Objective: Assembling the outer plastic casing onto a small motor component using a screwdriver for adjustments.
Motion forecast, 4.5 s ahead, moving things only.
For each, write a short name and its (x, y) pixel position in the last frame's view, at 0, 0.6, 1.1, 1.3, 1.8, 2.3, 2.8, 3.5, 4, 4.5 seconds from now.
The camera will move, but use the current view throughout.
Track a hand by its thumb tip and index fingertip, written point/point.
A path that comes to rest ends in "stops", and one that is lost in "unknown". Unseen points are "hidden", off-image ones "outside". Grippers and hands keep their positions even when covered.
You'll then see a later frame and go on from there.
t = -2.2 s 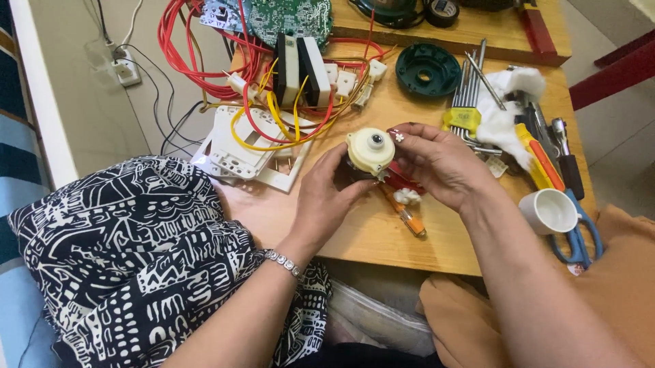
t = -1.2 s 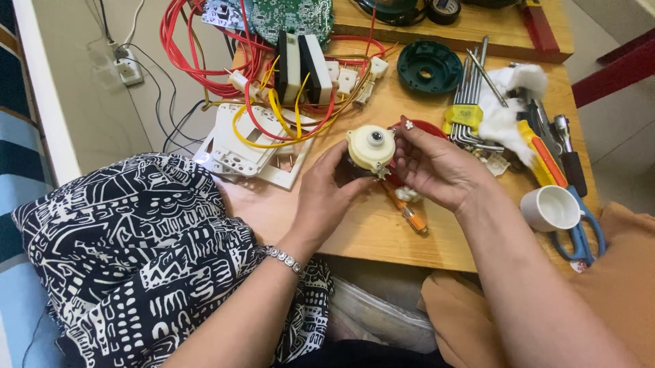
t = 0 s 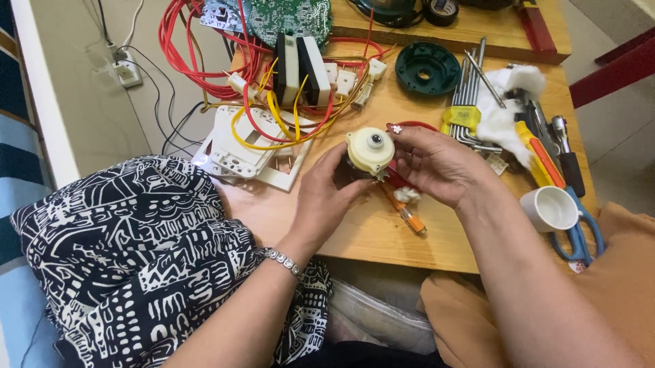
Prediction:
left hand: (379, 183)/(355, 142) (377, 181)/(352, 138) (377, 182)/(353, 137) (376, 181)/(353, 138) (374, 180)/(350, 132) (363, 177)/(344, 126) (376, 187)/(353, 138) stops
right hand: (392, 132)/(393, 132) (398, 126)/(395, 135) (391, 128)/(391, 135) (394, 125)/(391, 137) (412, 120)/(388, 140) (426, 125)/(391, 145) (423, 146)/(409, 145) (436, 161)/(425, 143) (442, 154)/(424, 141) (455, 157)/(433, 149)

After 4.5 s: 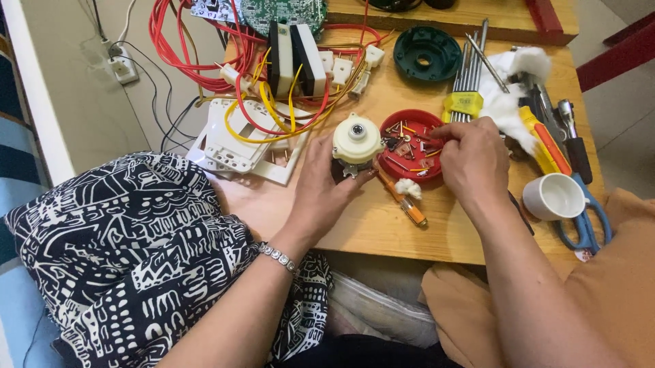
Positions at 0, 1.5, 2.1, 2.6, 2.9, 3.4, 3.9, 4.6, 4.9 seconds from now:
left hand: (376, 175)/(346, 126) (381, 177)/(348, 127) (380, 169)/(345, 123) (379, 161)/(346, 118) (375, 163)/(346, 122) (372, 166)/(349, 125) stops
right hand: (457, 145)/(434, 136) (418, 148)/(418, 143) (417, 147)/(418, 143) (421, 141)/(421, 140) (410, 137)/(410, 139) (405, 114)/(397, 119) (389, 116)/(385, 121) (382, 119)/(386, 120) (382, 118)/(383, 121)

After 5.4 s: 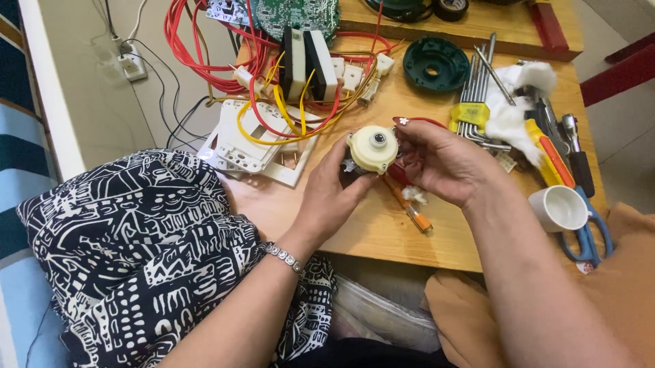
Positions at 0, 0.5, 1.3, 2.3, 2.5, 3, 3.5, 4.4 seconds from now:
left hand: (381, 173)/(360, 128) (379, 174)/(359, 128) (380, 176)/(360, 128) (379, 174)/(353, 115) stops
right hand: (396, 122)/(389, 130) (392, 125)/(393, 132) (395, 121)/(390, 125) (425, 137)/(426, 138) (434, 160)/(435, 154) (467, 156)/(464, 156) (397, 192)/(398, 185) (400, 199)/(401, 189)

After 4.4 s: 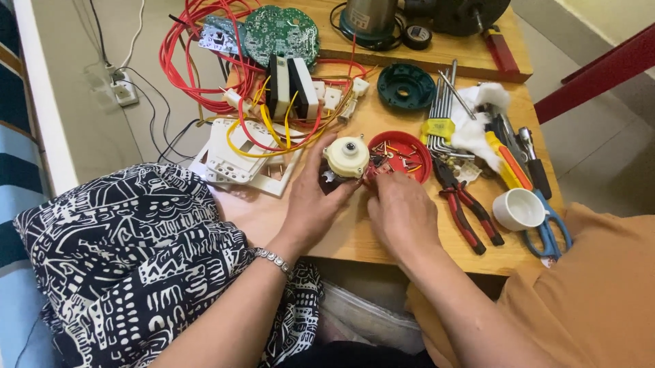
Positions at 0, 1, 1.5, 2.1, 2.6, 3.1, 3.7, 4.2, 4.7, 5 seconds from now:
orange tester screwdriver: hidden (385, 192) (444, 148) (446, 114) (425, 113) (419, 109) (414, 104) (413, 103) stops
left hand: (358, 179)/(332, 123) (363, 177)/(335, 130) (364, 179)/(336, 132) (372, 181)/(338, 134) stops
right hand: (378, 203)/(379, 194) (397, 168)/(395, 153) (408, 144)/(400, 141) (410, 127)/(409, 126) (390, 133)/(389, 135) (385, 132)/(386, 133) stops

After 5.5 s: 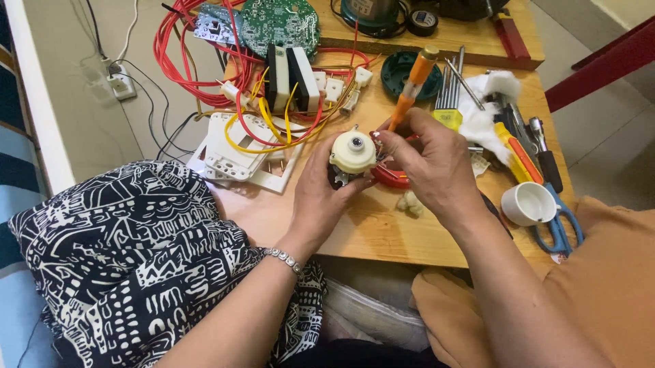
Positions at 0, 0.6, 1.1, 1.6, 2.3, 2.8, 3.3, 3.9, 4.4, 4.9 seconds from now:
orange tester screwdriver: (407, 96) (405, 96) (418, 103) (422, 104) (427, 93) (420, 94) (423, 95) (419, 93) (428, 94) (403, 94)
right hand: (379, 130)/(384, 131) (373, 139)/(378, 132) (372, 141)/(387, 137) (376, 152)/(377, 140) (391, 137)/(386, 132) (391, 138)/(388, 136) (390, 136)/(388, 136) (390, 135)/(388, 135) (390, 135)/(387, 136) (376, 138)/(381, 136)

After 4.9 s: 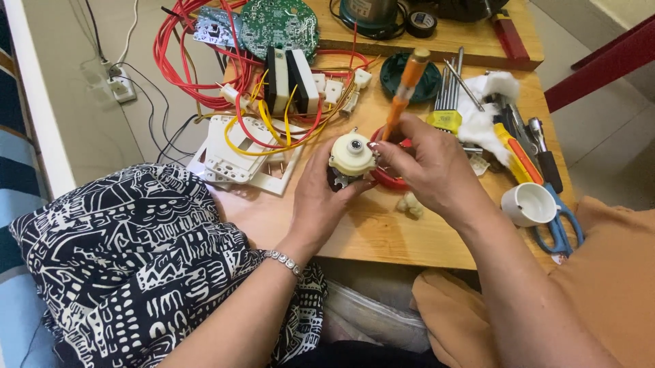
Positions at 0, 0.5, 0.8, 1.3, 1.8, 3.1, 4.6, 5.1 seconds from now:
orange tester screwdriver: (402, 97) (391, 95) (407, 101) (412, 106) (421, 84) (435, 100) (421, 86) (404, 84)
left hand: (377, 185)/(345, 135) (379, 188)/(346, 138) (377, 186)/(344, 136) (377, 186)/(344, 136) (373, 180)/(340, 133) (365, 179)/(327, 125) (367, 178)/(332, 125) (368, 177)/(333, 126)
right hand: (376, 140)/(380, 138) (372, 147)/(381, 138) (373, 150)/(385, 144) (375, 149)/(385, 148) (376, 129)/(396, 137) (397, 123)/(400, 116) (387, 121)/(387, 118) (379, 122)/(380, 119)

